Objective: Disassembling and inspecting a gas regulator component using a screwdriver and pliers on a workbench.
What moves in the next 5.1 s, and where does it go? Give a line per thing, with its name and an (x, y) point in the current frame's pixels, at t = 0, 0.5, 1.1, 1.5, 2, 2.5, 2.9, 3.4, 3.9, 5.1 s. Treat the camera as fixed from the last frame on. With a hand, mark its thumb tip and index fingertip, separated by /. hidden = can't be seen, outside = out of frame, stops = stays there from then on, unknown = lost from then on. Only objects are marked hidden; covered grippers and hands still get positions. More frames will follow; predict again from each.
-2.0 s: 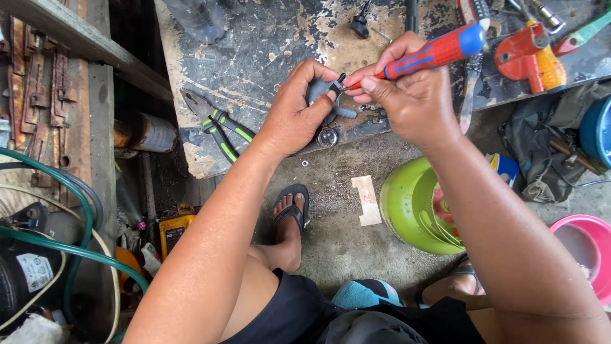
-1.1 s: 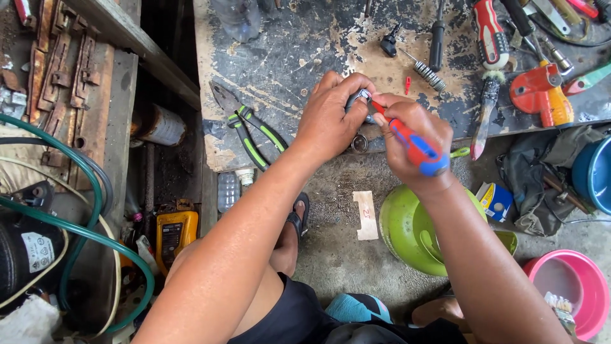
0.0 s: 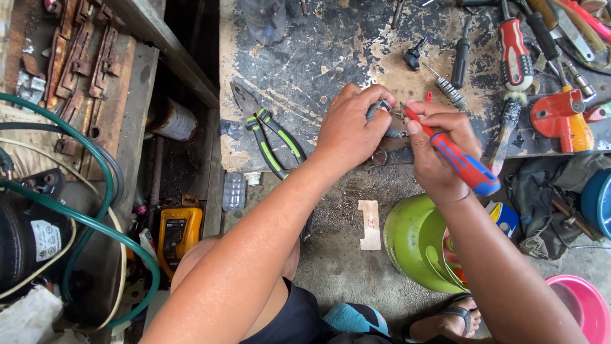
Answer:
red and blue screwdriver: (453, 155) (476, 126) (474, 120) (472, 120) (411, 178) (414, 178) (454, 149) (480, 117) (478, 96) (423, 126)
right hand: (411, 118)/(424, 125) (422, 115)/(429, 116) (417, 113)/(427, 115) (411, 115)/(418, 117) (396, 133)/(397, 146) (396, 130)/(398, 144) (419, 116)/(427, 123) (421, 111)/(426, 113) (409, 109)/(419, 111) (402, 129)/(404, 128)

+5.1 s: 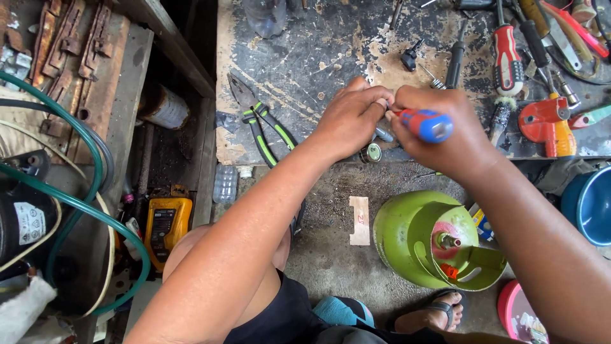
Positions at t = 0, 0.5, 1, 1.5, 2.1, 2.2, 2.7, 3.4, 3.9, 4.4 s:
red and blue screwdriver: (420, 122) (392, 171) (459, 134) (470, 88) (451, 78) (438, 109) (448, 146) (471, 110) (467, 116) (406, 174)
right hand: (399, 124)/(401, 123) (388, 130)/(393, 136) (412, 114)/(422, 115) (400, 106)/(412, 102) (392, 105)/(412, 110) (397, 112)/(401, 119) (394, 120)/(403, 118) (399, 106)/(413, 106) (394, 109)/(407, 109) (382, 124)/(389, 134)

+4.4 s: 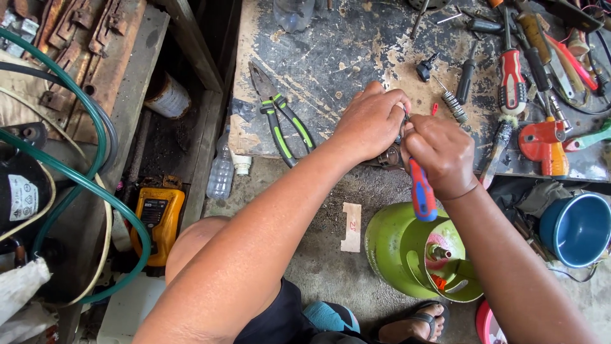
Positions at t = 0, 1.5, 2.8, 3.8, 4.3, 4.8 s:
red and blue screwdriver: (419, 180) (425, 174) (383, 105) (430, 78) (462, 72) (458, 85)
grey gas regulator with gauge: (399, 128) (399, 128) (397, 136) (390, 125) stops
left hand: (396, 103)/(408, 110) (395, 102)/(405, 108) (406, 117)/(402, 112) (397, 111)/(400, 113) (407, 119)/(407, 109) (394, 131)/(404, 107)
right hand: (401, 130)/(406, 139) (411, 127)/(412, 142) (409, 112)/(414, 114) (438, 99)/(435, 110) (478, 101)/(472, 87) (418, 119)/(415, 108)

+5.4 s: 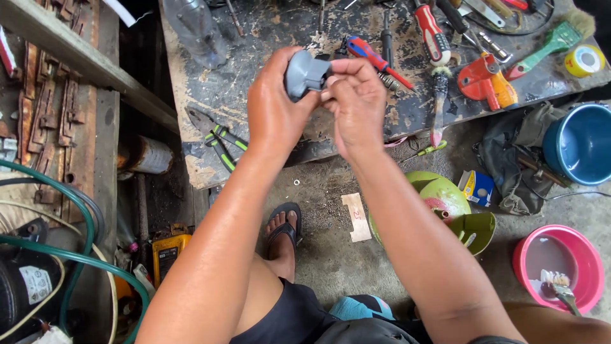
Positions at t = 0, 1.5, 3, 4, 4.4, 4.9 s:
red and blue screwdriver: (376, 60) (376, 60) (376, 60) (376, 60) (376, 60) (388, 33)
grey gas regulator with gauge: (305, 76) (302, 91) (291, 102) (305, 79) (298, 78) (296, 91)
black plastic lever piece: (327, 70) (333, 86) (323, 69) (328, 70) stops
left hand: (315, 95)/(305, 56) (322, 88)/(315, 73) (304, 90)/(301, 83) (318, 78)/(307, 39) (305, 71)/(308, 52) (294, 70)/(304, 59)
right hand: (326, 82)/(332, 68) (330, 91)/(335, 98) (337, 76)/(324, 57) (316, 89)/(315, 82) (332, 98)/(321, 78) (426, 61)/(413, 57)

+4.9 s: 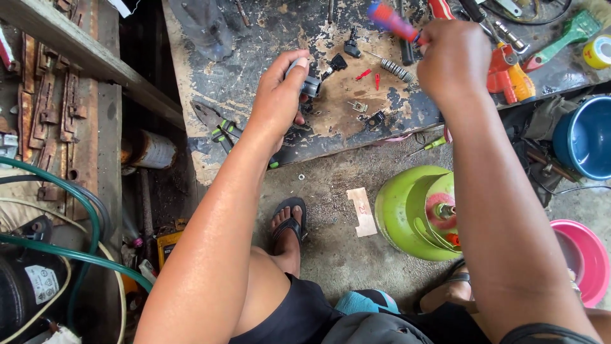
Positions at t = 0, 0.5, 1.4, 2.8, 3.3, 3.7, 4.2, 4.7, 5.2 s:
red and blue screwdriver: (399, 25) (376, 79) (374, 98) (387, 88) (390, 83) (388, 23) (427, 28) (429, 33) (429, 33)
grey gas regulator with gauge: (304, 86) (300, 90) (307, 83) (305, 83) (293, 93) (288, 99) (284, 103) (292, 104) (301, 110)
left hand: (302, 64)/(312, 53) (294, 61)/(305, 54) (310, 62)/(314, 61) (302, 65)/(301, 51) (273, 65)/(287, 73) (264, 64)/(271, 87) (266, 74)/(275, 83) (283, 74)/(290, 79) (298, 63)/(300, 63)
right hand: (438, 54)/(424, 49) (332, 81)/(342, 80) (338, 88)/(345, 89) (358, 79)/(364, 84) (353, 79)/(362, 79) (385, 63)/(395, 63) (445, 48)/(451, 33) (369, 102)/(365, 106) (354, 111)/(362, 106)

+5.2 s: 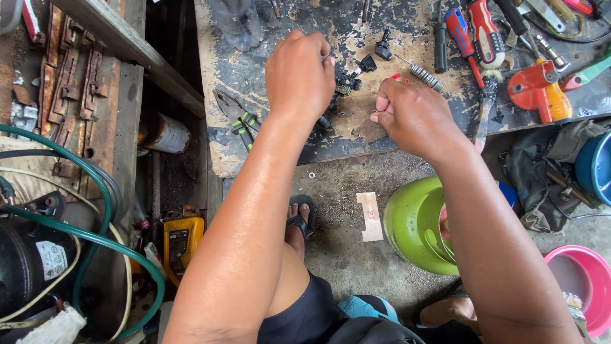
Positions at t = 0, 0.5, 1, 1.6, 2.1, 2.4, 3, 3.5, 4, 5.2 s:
grey gas regulator with gauge: (321, 110) (296, 99) stops
small metal clip: (386, 102) (388, 92) (400, 88) (353, 87) (383, 85) (410, 102) (404, 110) (400, 116) (397, 122) (390, 127)
small black valve insert: (351, 83) hidden hidden hidden (372, 81) (398, 100) (418, 110) (393, 111) (391, 117) (400, 128)
left hand: (323, 61)/(326, 61) (349, 72)/(355, 76) (363, 82)/(362, 86) (327, 84)/(336, 85) (335, 79)/(341, 92) (369, 77)/(376, 83) (408, 112)/(410, 104) (387, 119)/(399, 103) (385, 125)/(396, 106) (384, 128)/(395, 114)
right hand: (375, 116)/(384, 111) (390, 102)/(387, 91) (406, 102)/(401, 86) (362, 86)/(356, 79) (380, 91)/(374, 69) (407, 110)/(404, 84) (418, 115)/(420, 101) (402, 123)/(404, 109) (400, 125)/(405, 120) (399, 131)/(403, 121)

